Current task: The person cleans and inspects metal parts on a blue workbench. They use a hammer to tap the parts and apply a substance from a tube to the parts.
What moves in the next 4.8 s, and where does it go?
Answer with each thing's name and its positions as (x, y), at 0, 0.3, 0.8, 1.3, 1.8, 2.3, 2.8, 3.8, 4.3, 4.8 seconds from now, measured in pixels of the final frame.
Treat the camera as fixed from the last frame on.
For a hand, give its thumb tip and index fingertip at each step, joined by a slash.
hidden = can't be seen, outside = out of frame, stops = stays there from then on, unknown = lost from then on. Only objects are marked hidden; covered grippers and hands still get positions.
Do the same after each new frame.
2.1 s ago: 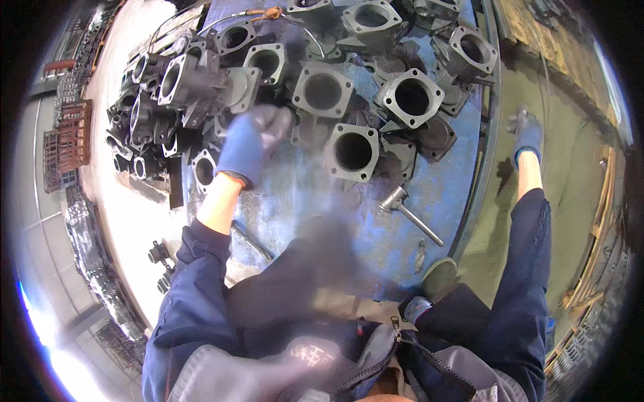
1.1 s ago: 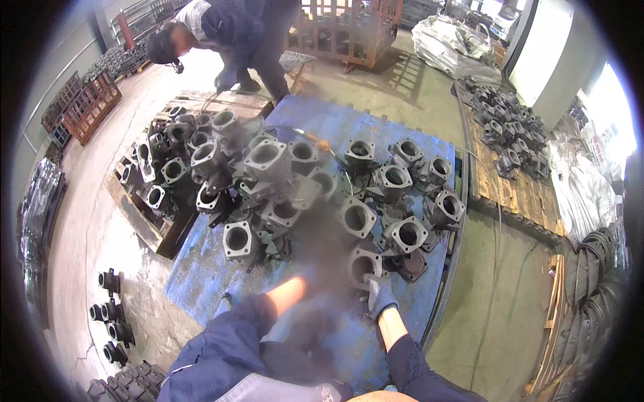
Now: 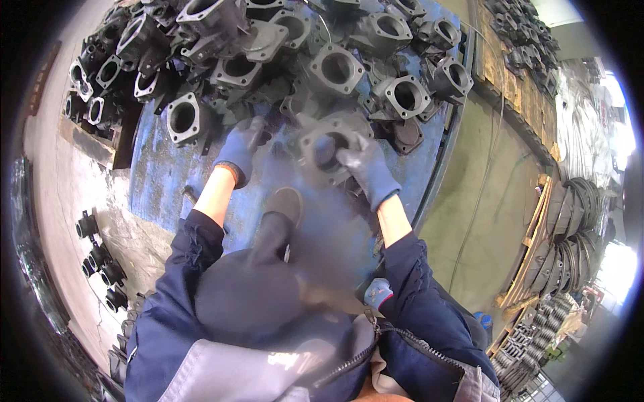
grey cast housing with square flange: (330, 151) (329, 164) stops
small flat metal scraper blade: (378, 244) (378, 244) (378, 244) (380, 248) (382, 251) (444, 199) (423, 202) (343, 182) (313, 137) (278, 72)
left hand: (261, 129)/(261, 123) (269, 160)/(269, 149) (290, 138)/(276, 134) (249, 160)/(244, 166) (259, 210)/(254, 207) (319, 173)/(313, 166) (325, 172)/(321, 164) (258, 185)/(253, 168) (185, 233)/(182, 230) (124, 201)/(123, 202)
right hand: (343, 153)/(339, 134) (340, 162)/(339, 142) (389, 146)/(389, 148) (384, 238)/(393, 234) (383, 241)/(390, 237) (436, 202)/(436, 206) (424, 202)/(417, 207) (356, 179)/(349, 166) (338, 132)/(325, 128) (305, 66)/(308, 65)

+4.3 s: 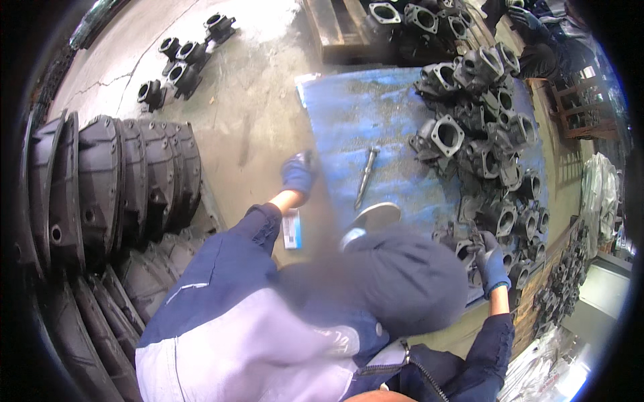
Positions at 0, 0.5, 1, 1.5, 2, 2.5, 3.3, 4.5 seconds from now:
small flat metal scraper blade: (477, 237) (504, 194) (424, 74) (350, 42) (338, 46) (335, 49) (341, 43) hidden
red and white adhesive tube: (307, 77) (307, 77) (307, 77) (307, 77) (307, 77) (307, 77) (307, 77) (288, 101)
left hand: (313, 158)/(309, 152) (297, 71)/(290, 68) (297, 88)/(298, 101) (304, 94)/(305, 105) (309, 101)/(307, 108) (307, 99)/(308, 107) (301, 98)/(305, 108) (288, 112)/(291, 108)
right hand: (479, 246)/(475, 236) (508, 208)/(503, 205) (428, 88)/(424, 86) (356, 50)/(360, 51) (342, 58)/(342, 59) (340, 62)/(340, 61) (349, 57)/(349, 62) (525, 186)/(518, 185)

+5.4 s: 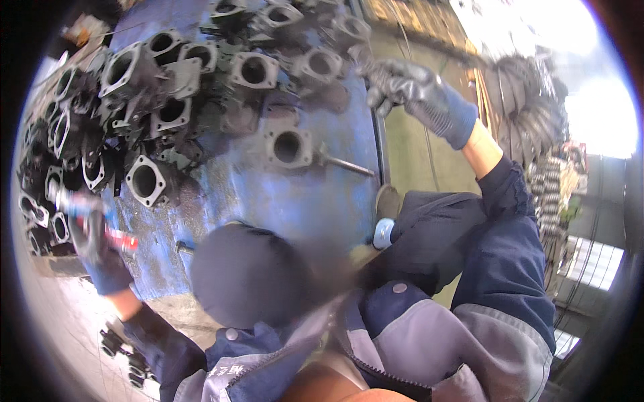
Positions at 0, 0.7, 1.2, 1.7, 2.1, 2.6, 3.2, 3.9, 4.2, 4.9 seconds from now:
small flat metal scraper blade: (362, 62) (402, 130) (374, 116) (328, 120) (389, 145) (369, 171) (370, 172) (377, 143) (368, 144) (344, 119)
red and white adhesive tube: (118, 239) (351, 184) (348, 187) (345, 190) (342, 192) (336, 187) (365, 177) (364, 163) (352, 162) (352, 158)
blue and white adhesive tube: (76, 203) (360, 177) (359, 184) (363, 189) (357, 191) stops
small red tube cap: hidden hidden hidden hidden hidden (338, 181) (351, 172) (368, 160) hidden hidden
small white tube cap: (54, 190) (361, 171) (361, 178) (366, 186) (364, 184) hidden hidden (373, 183) stops
left hand: (100, 220)/(88, 203) (347, 190)/(341, 186) (345, 201)/(343, 196) (350, 202)/(344, 197) (338, 201)/(334, 189) (341, 191)/(332, 188) (357, 182)/(356, 175) (367, 170)/(364, 172) (347, 167)/(343, 165) (355, 161)/(349, 161)
right hand: (404, 81)/(364, 68) (408, 140)/(397, 135) (379, 120)/(370, 123) (338, 124)/(331, 124) (393, 160)/(382, 153) (363, 174)/(356, 174) (366, 169)/(358, 170) (369, 157)/(364, 157) (365, 156)/(362, 159) (351, 125)/(352, 122)

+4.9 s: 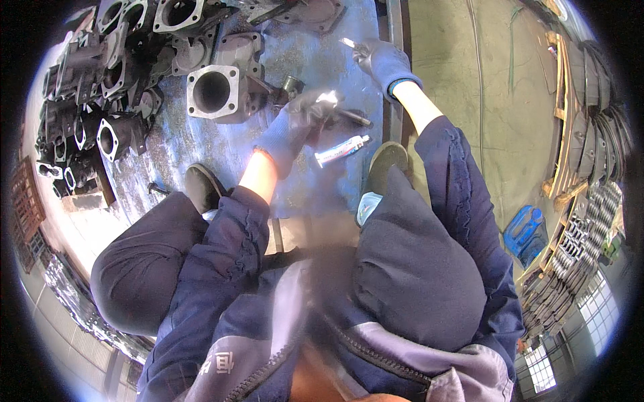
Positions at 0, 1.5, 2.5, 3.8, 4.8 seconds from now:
small flat metal scraper blade: (349, 43) (419, 134) (389, 119) (393, 112) (406, 111)
red and white adhesive tube: (326, 99) (386, 106) (368, 91) (368, 101) (334, 103)
left hand: (327, 104)/(333, 101) (376, 126)/(397, 85) (372, 111)/(373, 76) (361, 108)/(372, 87) (331, 108)/(334, 96)
right hand: (357, 52)/(364, 49) (381, 133)/(382, 111) (407, 148)/(406, 110) (404, 146)/(403, 115) (412, 122)/(403, 101)

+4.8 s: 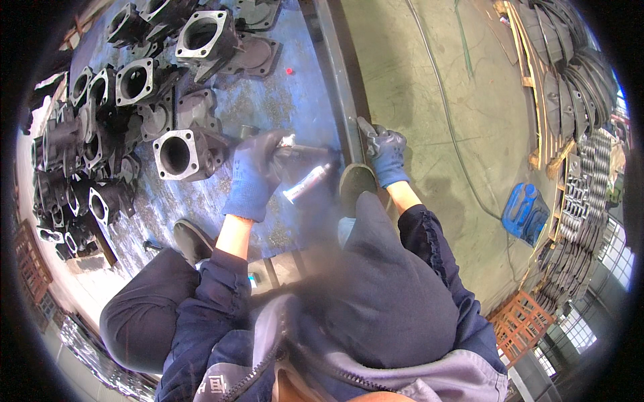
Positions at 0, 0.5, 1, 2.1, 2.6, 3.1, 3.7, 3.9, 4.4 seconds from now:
small flat metal scraper blade: (366, 128) (362, 131) (326, 76) (309, 111) (306, 120) (301, 129) (291, 148) (296, 148) (377, 118)
red and white adhesive tube: (286, 142) (283, 141) (265, 134) (259, 140) (260, 147) (263, 159) (267, 169) (260, 181) (243, 211)
blue and white adhesive tube: (306, 183) (306, 183) (306, 183) (306, 183) (306, 183) (306, 183) (306, 183) (306, 183) (322, 170)
small red tube cap: (289, 71) (289, 71) (289, 71) (294, 126) (290, 132) hidden hidden hidden hidden
left hand: (284, 147)/(284, 135) (284, 145)/(281, 133) (270, 137)/(269, 129) (274, 144)/(271, 131) (280, 149)/(273, 135) (274, 164)/(280, 153) (276, 165)/(279, 153) (275, 175)/(279, 166) (309, 185)/(303, 174)
right hand: (375, 137)/(360, 119) (372, 145)/(362, 129) (326, 83)/(328, 78) (296, 128)/(285, 118) (295, 139)/(287, 123) (308, 152)/(295, 143) (298, 158)/(291, 154) (304, 169)/(292, 165) (365, 140)/(359, 127)

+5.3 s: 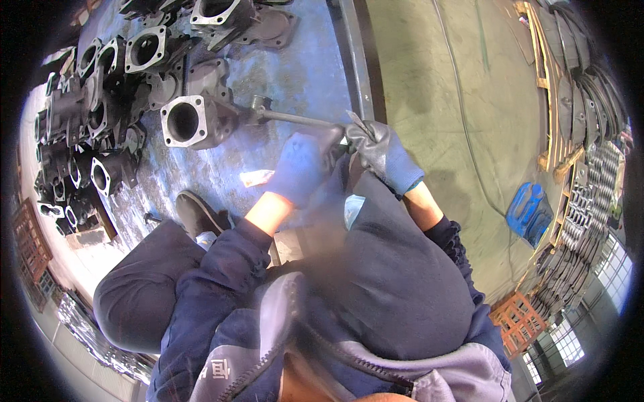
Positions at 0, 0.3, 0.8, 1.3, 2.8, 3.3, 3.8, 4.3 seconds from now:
small flat metal scraper blade: (358, 124) (349, 135) (400, 101) (424, 93) (369, 129) (365, 129) (381, 106) (374, 101)
blue and white adhesive tube: (340, 147) (338, 152) (337, 126) (349, 122) (343, 114) (342, 119) (322, 122) (324, 125)
small white tube cap: hidden hidden (374, 125) (404, 117) hidden hidden hidden hidden
left hand: (330, 149)/(337, 137) (327, 154)/(336, 142) (335, 136)/(340, 127) (342, 136)/(348, 114) (337, 123)/(343, 106) (332, 134)/(347, 117) (312, 131)/(318, 118) (314, 131)/(323, 123)
right hand: (351, 135)/(347, 130) (355, 148)/(350, 141) (387, 115)/(370, 122) (412, 106)/(389, 124) (384, 143)/(373, 125) (381, 142)/(372, 123) (387, 115)/(382, 124) (377, 110)/(374, 119)

